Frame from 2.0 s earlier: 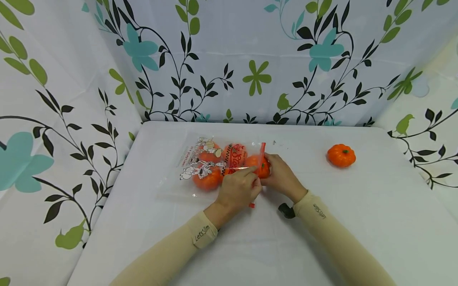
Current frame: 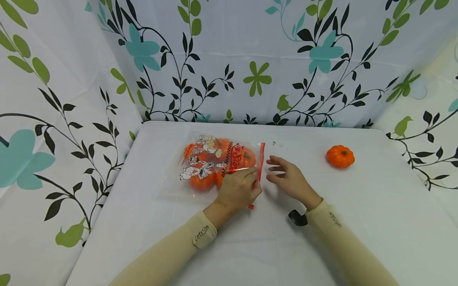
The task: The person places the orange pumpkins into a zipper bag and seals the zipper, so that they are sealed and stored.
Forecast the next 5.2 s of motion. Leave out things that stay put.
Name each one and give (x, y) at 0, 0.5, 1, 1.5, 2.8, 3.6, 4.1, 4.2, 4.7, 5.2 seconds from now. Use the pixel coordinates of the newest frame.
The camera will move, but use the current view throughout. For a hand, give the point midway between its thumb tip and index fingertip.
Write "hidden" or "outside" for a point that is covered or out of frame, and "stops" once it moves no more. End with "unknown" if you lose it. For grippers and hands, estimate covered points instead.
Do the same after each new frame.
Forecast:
small orange pumpkin: (340, 156) (340, 156) (340, 156) (340, 156) (341, 156) (339, 157) (319, 155) (313, 156) (280, 170) (264, 177)
right hand: (263, 165) (297, 149) (329, 140) (339, 144) (339, 158) (337, 158) (318, 156) (313, 157) (281, 171) (263, 178)

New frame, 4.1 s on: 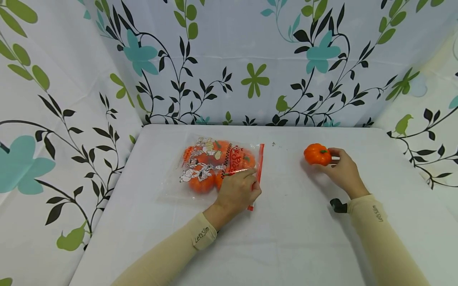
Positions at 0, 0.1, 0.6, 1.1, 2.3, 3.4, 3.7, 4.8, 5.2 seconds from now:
small orange pumpkin: (318, 155) (312, 156) (279, 171) (263, 178) (253, 180) hidden hidden (244, 181) (244, 181)
left hand: (252, 182) (252, 183) (252, 182) (250, 182) (252, 182) (254, 180) (256, 179) (251, 170) (252, 191)
right hand: (318, 156) (312, 157) (280, 172) (262, 179) (257, 180) (249, 180) (252, 180) (269, 183) (263, 200)

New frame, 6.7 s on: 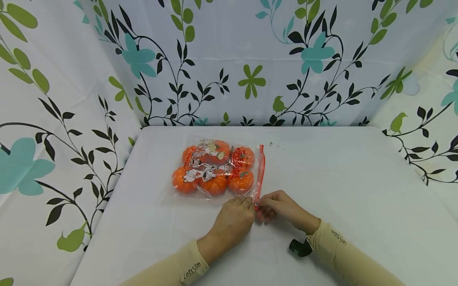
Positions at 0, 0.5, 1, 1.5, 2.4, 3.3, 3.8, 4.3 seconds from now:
right hand: (252, 207) (253, 207) (253, 206) (254, 200) (253, 185) (253, 174) (254, 167) (259, 157)

